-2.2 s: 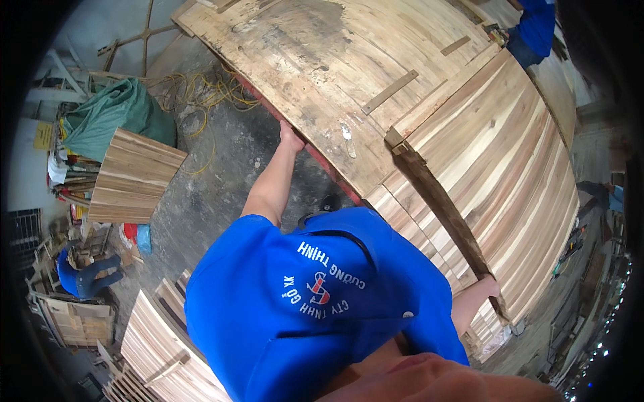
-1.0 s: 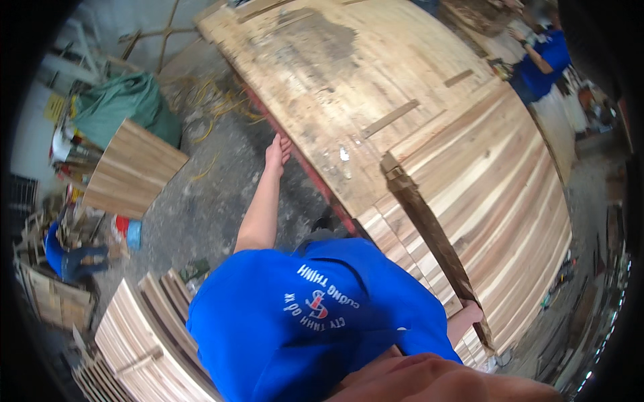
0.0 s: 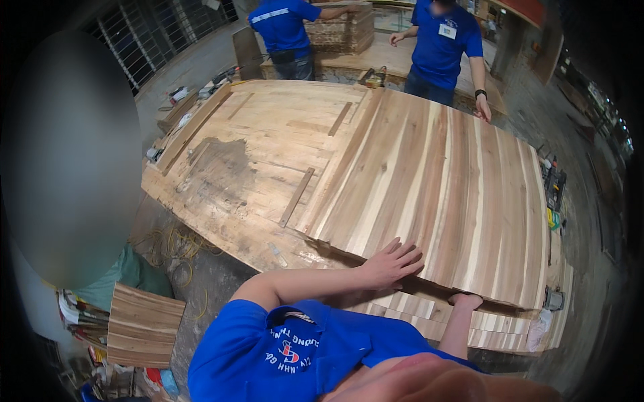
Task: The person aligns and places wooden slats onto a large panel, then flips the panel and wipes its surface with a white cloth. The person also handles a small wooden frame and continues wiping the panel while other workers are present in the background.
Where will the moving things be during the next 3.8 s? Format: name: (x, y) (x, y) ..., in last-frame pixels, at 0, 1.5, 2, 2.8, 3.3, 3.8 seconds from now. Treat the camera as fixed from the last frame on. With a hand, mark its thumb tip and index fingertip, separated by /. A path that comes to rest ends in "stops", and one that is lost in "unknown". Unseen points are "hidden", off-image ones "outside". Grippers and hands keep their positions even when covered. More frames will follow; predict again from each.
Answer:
large striped wooden panel with braced frame: (435, 183) (429, 164) (389, 132) (222, 127) (197, 99) (224, 134)
left hand: (400, 286)/(422, 261) (432, 240)/(458, 228) (369, 218)/(397, 181) (195, 119)/(202, 109) (181, 155)/(188, 149) (196, 189)/(207, 188)
right hand: (481, 291)/(473, 280) (504, 280)/(490, 262) (500, 253)/(495, 233) (161, 43)/(173, 19) (157, 128)/(165, 113) (182, 175)/(185, 164)

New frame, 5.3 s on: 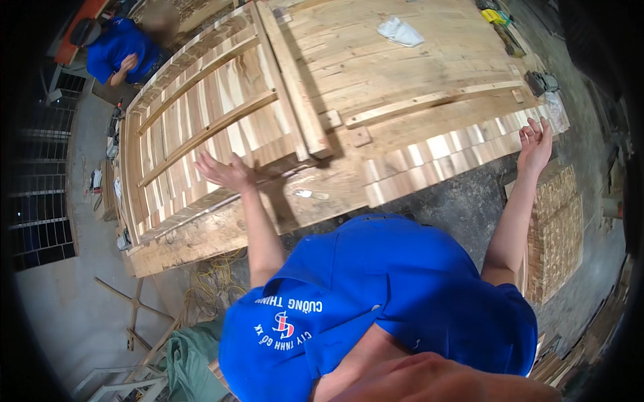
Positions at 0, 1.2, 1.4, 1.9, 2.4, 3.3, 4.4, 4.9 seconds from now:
large striped wooden panel with braced frame: (209, 119) (214, 122) (222, 105) (251, 90) stops
pinkish-white plastic glue bag: (555, 111) (555, 111) (555, 111) (555, 111) (558, 122) (571, 133) (567, 116) (568, 106)
laminated striped wooden beam: (458, 142) (458, 142) (458, 142) (504, 124) (525, 118) (546, 117) (547, 110) (549, 109)
laminated striped wooden beam: (465, 161) (465, 161) (465, 161) (515, 145) (533, 135) (549, 131) (553, 135) (556, 136)
left hand: (233, 154)/(204, 151) (306, 167)/(278, 142) (300, 172)/(275, 142) (526, 151)/(530, 115) (541, 140)/(543, 111) (567, 136)/(564, 129) (551, 149)/(559, 112) (553, 151)/(563, 113)
right hand: (547, 126)/(541, 117) (535, 107)/(532, 99) (561, 118)/(558, 111) (563, 124)/(561, 126) (558, 123)/(556, 122) (568, 133)/(562, 121) (569, 114)/(558, 104) (568, 102)/(561, 95)

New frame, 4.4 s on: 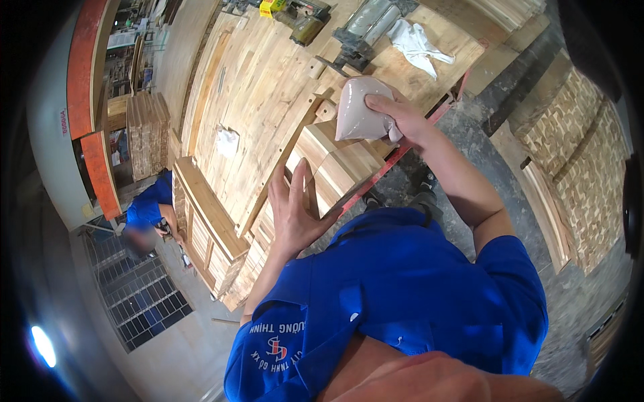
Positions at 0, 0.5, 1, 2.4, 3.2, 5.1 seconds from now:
pinkish-white plastic glue bag: (362, 109) (335, 103) (352, 110) (372, 125) (440, 118) (252, 276)
laminated striped wooden beam: (297, 166) (290, 171) (291, 171) (286, 165) (282, 196) (273, 204)
laminated striped wooden beam: (327, 191) (325, 194) (325, 196) (315, 194) (294, 216) (289, 213)
left hand: (337, 210)/(302, 161) (331, 218)/(296, 168) (330, 222)/(292, 172) (329, 217)/(290, 166) (354, 179)/(330, 135) (293, 231)/(277, 213)
right hand: (367, 95)/(351, 87) (335, 87)/(324, 83) (353, 94)/(342, 88) (378, 115)/(369, 104) (458, 101)/(437, 90) (254, 271)/(253, 264)

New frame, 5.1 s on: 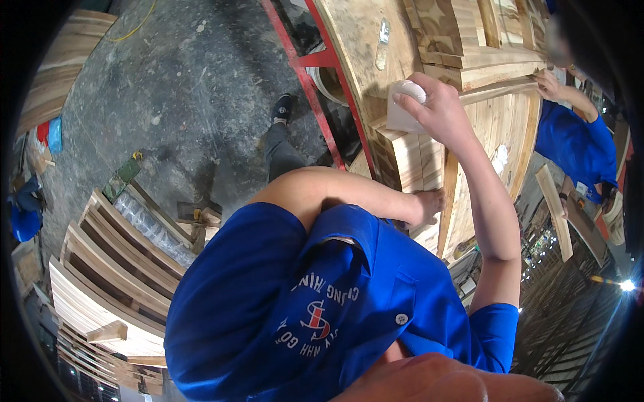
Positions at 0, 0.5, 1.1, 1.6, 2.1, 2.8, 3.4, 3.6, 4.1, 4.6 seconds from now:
pinkish-white plastic glue bag: (406, 107) (422, 110) (426, 107) (424, 97) (438, 106) (439, 109) (474, 232) (451, 292) (400, 298) (417, 285)
laminated striped wooden beam: (433, 176) (432, 175) (432, 175) (428, 180) (426, 181) (426, 180) (400, 147) (406, 193) (406, 193) (417, 201)
laminated striped wooden beam: (411, 176) (410, 175) (410, 175) (403, 179) (402, 179) (402, 178) (376, 151) (386, 202) stops
left hand: (407, 219)/(432, 219) (406, 221)/(433, 219) (411, 221)/(434, 218) (414, 222)/(431, 222) (413, 222)/(431, 223) (421, 224)/(432, 218) (416, 229)/(437, 214) (416, 217)/(436, 200) (418, 227)/(436, 212) (416, 208)/(437, 199)
right hand: (401, 94)/(408, 88) (417, 98)/(424, 92) (420, 95)/(428, 87) (424, 84)/(434, 78) (438, 93)/(448, 89) (437, 97)/(447, 91) (484, 229)/(478, 211) (455, 283)/(458, 274) (403, 300)/(409, 296) (428, 289)/(431, 289)

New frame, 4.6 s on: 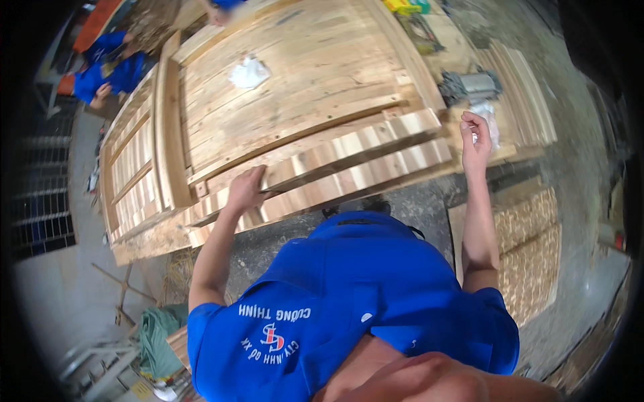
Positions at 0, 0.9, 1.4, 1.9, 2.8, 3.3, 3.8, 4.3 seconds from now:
laminated striped wooden beam: (312, 159) (233, 24) (240, 13) (247, 3) stops
laminated striped wooden beam: (324, 190) (317, 193) (308, 188) (291, 155) (242, 139) (231, 124) (241, 128) (268, 137)
left hand: (275, 191)/(267, 165) (204, 57)/(190, 37) (163, 55)/(147, 37) (173, 205)/(181, 198) (175, 199)/(214, 147) (186, 169)/(201, 128) (221, 149)/(229, 135) (246, 156)/(262, 148)
right hand: (467, 124)/(469, 116) (324, 206)/(318, 177) (323, 196)/(318, 168) (322, 171)/(327, 137) (290, 161)/(265, 131) (292, 117)/(285, 79) (323, 129)/(325, 115) (340, 148)/(343, 116)

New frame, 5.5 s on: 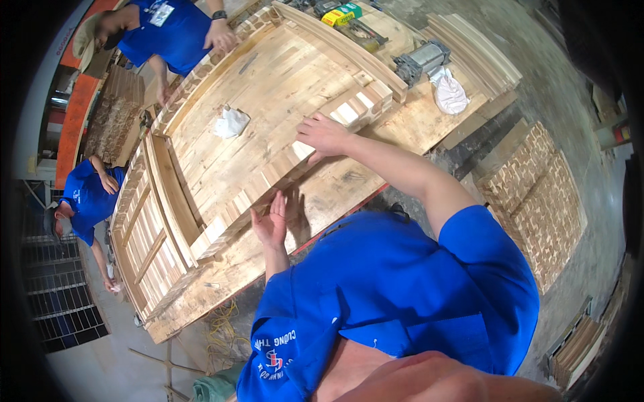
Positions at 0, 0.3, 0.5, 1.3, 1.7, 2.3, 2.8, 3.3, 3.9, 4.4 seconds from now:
left hand: (249, 207)/(272, 192) (250, 208)/(271, 194) (279, 215)/(296, 206) (307, 220)/(325, 219) (306, 212)/(319, 207) (311, 215)/(318, 206) (307, 212)/(316, 206) (307, 211)/(321, 207) (308, 210)/(321, 206) (308, 210)/(316, 201)
right hand: (312, 162)/(303, 139) (311, 155)/(310, 134) (409, 101)/(407, 99) (469, 93)/(471, 92) stops

